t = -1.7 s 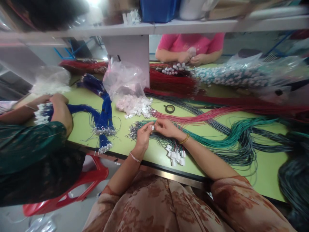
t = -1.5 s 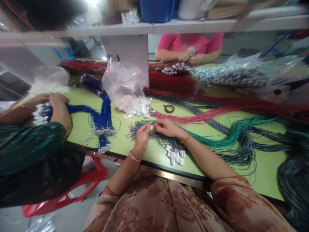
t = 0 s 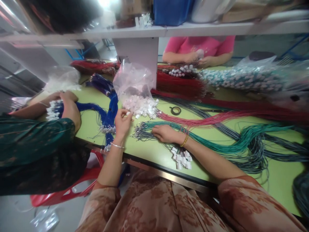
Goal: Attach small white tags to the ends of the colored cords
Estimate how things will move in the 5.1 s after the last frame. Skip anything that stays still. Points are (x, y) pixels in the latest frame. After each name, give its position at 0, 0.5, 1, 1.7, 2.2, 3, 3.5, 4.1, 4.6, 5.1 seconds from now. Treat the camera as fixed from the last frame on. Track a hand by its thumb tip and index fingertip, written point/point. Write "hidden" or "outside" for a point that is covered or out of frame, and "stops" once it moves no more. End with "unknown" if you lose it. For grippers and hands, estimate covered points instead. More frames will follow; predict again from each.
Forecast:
small white tag: (128, 114) (131, 122) (142, 126) (150, 129) (150, 133) (149, 132) (151, 131) (148, 127) (155, 127) (157, 127)
thin green cord: hidden hidden (148, 124) (153, 130) (157, 134) (156, 133) (157, 133) hidden hidden hidden
thin red cord: hidden hidden hidden hidden hidden hidden (147, 119) (154, 126) (158, 128) hidden
left hand: (134, 113)/(129, 113) (131, 120)/(131, 116) (142, 126)/(142, 123) (150, 127)/(150, 126) (151, 131)/(152, 129) (150, 130)/(151, 129) (151, 129)/(152, 128) (148, 125)/(148, 124) (156, 125)/(155, 124) (157, 125)/(158, 123)
right hand: (155, 135)/(156, 136) (150, 129)/(154, 130) (150, 126)/(150, 127) (153, 130)/(155, 133) (156, 124)/(157, 128) (161, 118)/(160, 120) (148, 120)/(148, 121) (156, 128)/(157, 130) (158, 129)/(159, 133) (165, 114)/(166, 116)

